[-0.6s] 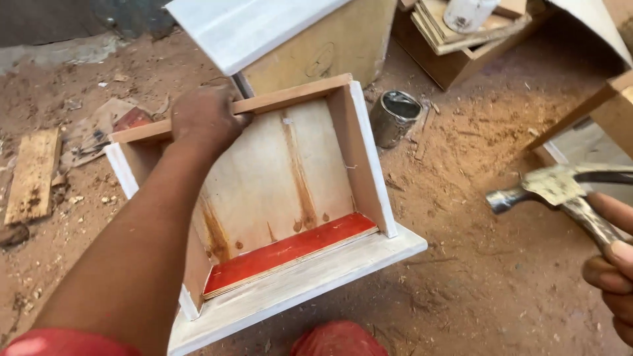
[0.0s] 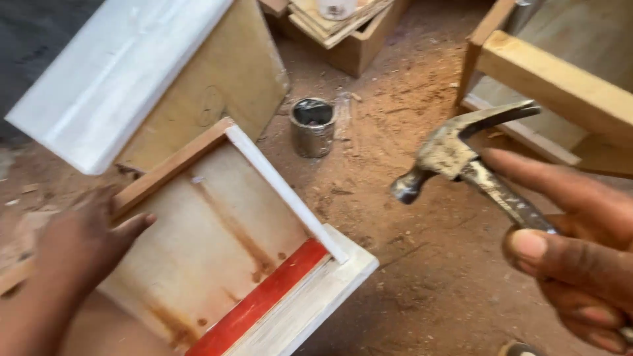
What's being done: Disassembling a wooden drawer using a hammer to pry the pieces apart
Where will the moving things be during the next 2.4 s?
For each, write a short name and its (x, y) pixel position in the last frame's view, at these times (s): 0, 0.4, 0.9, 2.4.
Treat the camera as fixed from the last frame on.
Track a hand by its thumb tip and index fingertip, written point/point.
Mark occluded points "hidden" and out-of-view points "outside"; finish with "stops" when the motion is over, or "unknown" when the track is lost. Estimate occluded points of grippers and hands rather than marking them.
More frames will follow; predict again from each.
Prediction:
wooden drawer with white front: (213, 252) (183, 270) (248, 302) (303, 348)
metal claw hammer: (475, 173) (470, 167) (617, 138) outside
left hand: (150, 219)/(118, 210) outside/(253, 307) outside outside
right hand: (524, 250)/(487, 151) (513, 239)/(480, 144) (612, 209)/(600, 89) outside

